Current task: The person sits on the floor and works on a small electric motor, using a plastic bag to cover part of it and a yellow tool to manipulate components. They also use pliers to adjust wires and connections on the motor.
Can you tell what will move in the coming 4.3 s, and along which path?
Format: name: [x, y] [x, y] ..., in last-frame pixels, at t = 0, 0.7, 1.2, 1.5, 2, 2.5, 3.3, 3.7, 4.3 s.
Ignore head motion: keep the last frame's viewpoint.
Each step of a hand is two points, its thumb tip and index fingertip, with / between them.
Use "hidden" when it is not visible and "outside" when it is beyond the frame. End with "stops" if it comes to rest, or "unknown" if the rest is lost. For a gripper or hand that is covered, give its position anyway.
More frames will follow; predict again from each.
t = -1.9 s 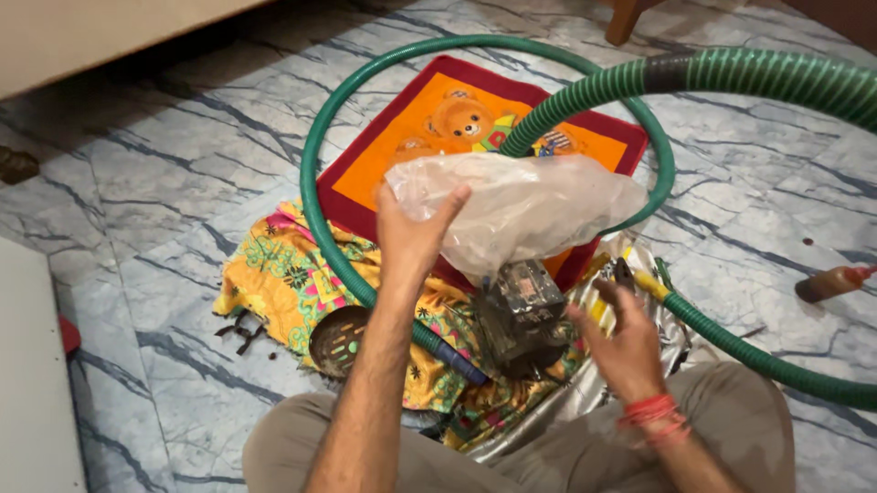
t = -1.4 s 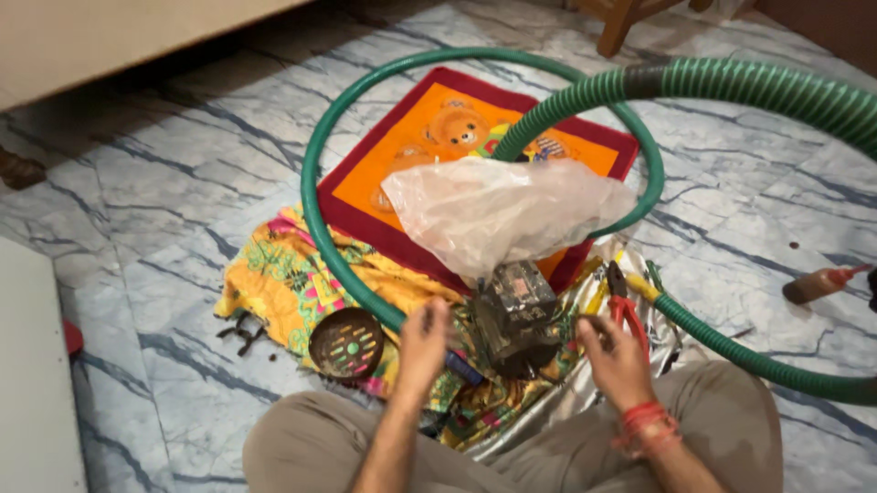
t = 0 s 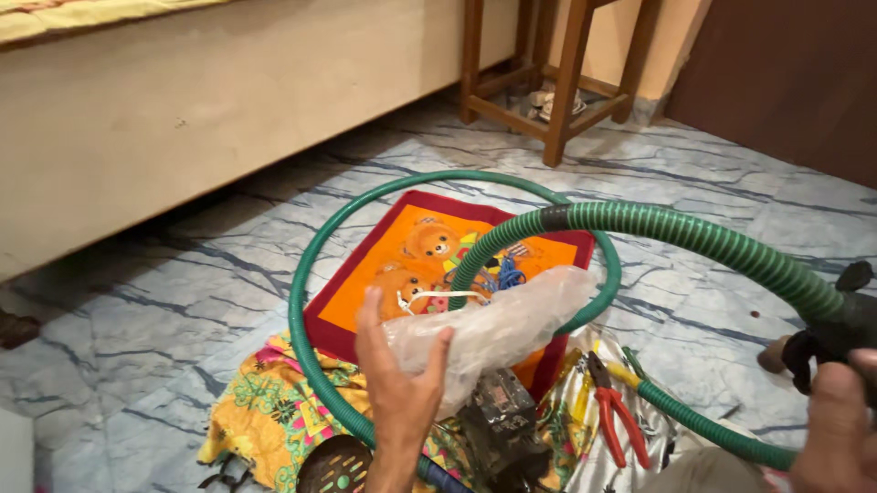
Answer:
translucent plastic bag: [482, 333] [481, 331] [481, 331] [481, 331] [481, 331] [481, 331] [481, 331] [466, 318] [468, 322]
thin green hose with blue tip: [473, 175] [465, 170] [465, 170] [464, 171] [466, 179] [448, 170] [473, 153] stops
thick green ribbed hose with black tape: [671, 226] [667, 203] [662, 199] [658, 201] [660, 214] [663, 213] [649, 209] stops
left hand: [445, 330]/[370, 290] [427, 436]/[399, 460] [430, 436]/[422, 452] [401, 416]/[416, 426] [337, 351]/[361, 339] [374, 256]/[373, 265] [488, 446]/[485, 422] [440, 352]/[442, 342] [490, 436]/[465, 371]
right hand: [787, 345]/[836, 326] [746, 313]/[771, 321] [755, 307]/[762, 303] [755, 329]/[770, 319] [747, 360]/[743, 298] [756, 325]/[755, 341] [546, 414]/[526, 395] [493, 339]/[488, 332] [527, 419]/[527, 398]

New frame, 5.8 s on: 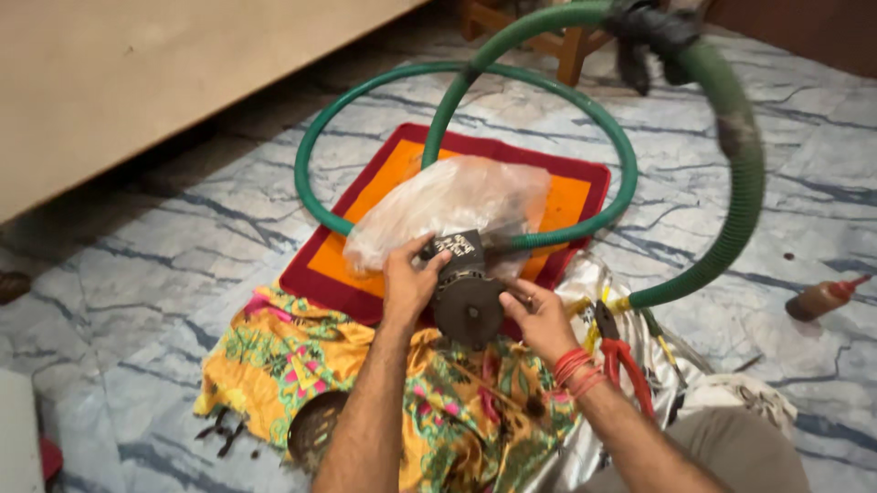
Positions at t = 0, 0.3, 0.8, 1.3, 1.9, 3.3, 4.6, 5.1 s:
translucent plastic bag: [449, 205] [459, 199] [462, 182] stops
black electric motor: [463, 283] [460, 254] [457, 214] [454, 216] [442, 238] [433, 254] [430, 261] [432, 263]
thick green ribbed hose with black tape: [575, 14] [529, 15] [488, 56] stops
left hand: [447, 257]/[432, 235] [432, 240]/[419, 226] [429, 205]/[422, 197] [437, 212]/[440, 201] [444, 231]/[438, 202] [434, 211]/[396, 241] [428, 252]/[396, 251] [424, 257]/[399, 253]
right hand: [501, 298]/[496, 278] [490, 280]/[485, 259] [486, 275]/[478, 249] [470, 291]/[462, 265] [437, 343]/[437, 296] [431, 338]/[424, 302] [424, 341]/[416, 300] [424, 342]/[417, 298]

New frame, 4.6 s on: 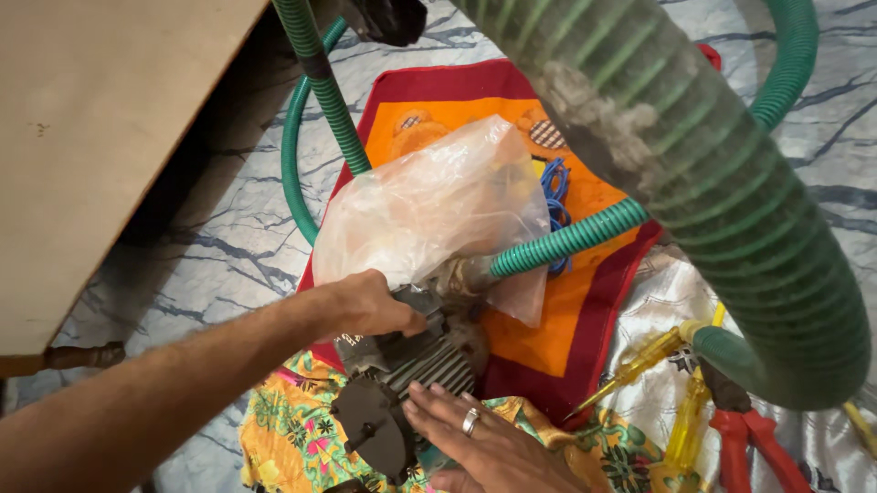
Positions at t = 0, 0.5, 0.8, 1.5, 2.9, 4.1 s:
left hand: [418, 327]/[384, 322] [414, 339]/[387, 327] [413, 342]/[380, 324] [419, 337]/[410, 309] [411, 353]/[405, 285] [385, 298]/[384, 271]
right hand: [435, 486]/[418, 408] [435, 489]/[417, 408] outside/[416, 410] [425, 332]/[404, 286] [441, 335]/[414, 291] [447, 325]/[414, 276]

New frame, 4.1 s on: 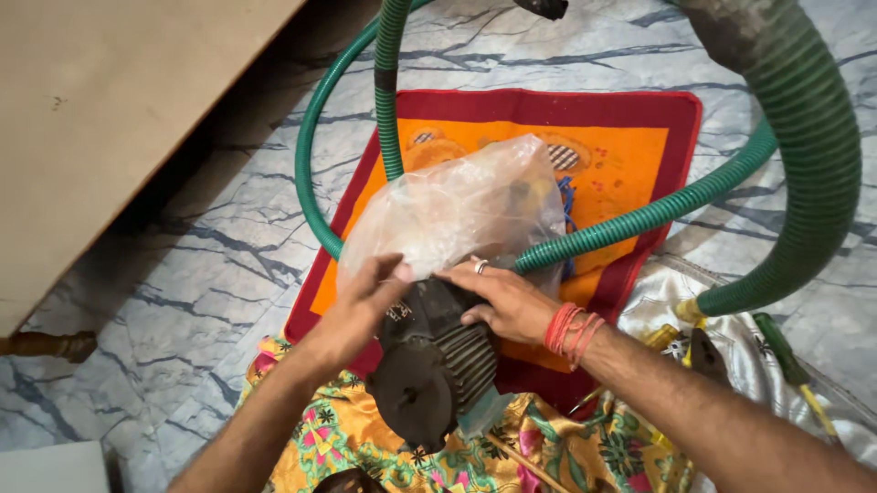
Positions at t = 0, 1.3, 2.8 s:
black electric motor: [432, 356] [439, 334] [440, 321]
left hand: [410, 290]/[404, 267] [397, 318]/[398, 263] [396, 311]/[403, 259]
right hand: [465, 320]/[436, 271] [461, 297]/[442, 251] [502, 262]/[470, 227]

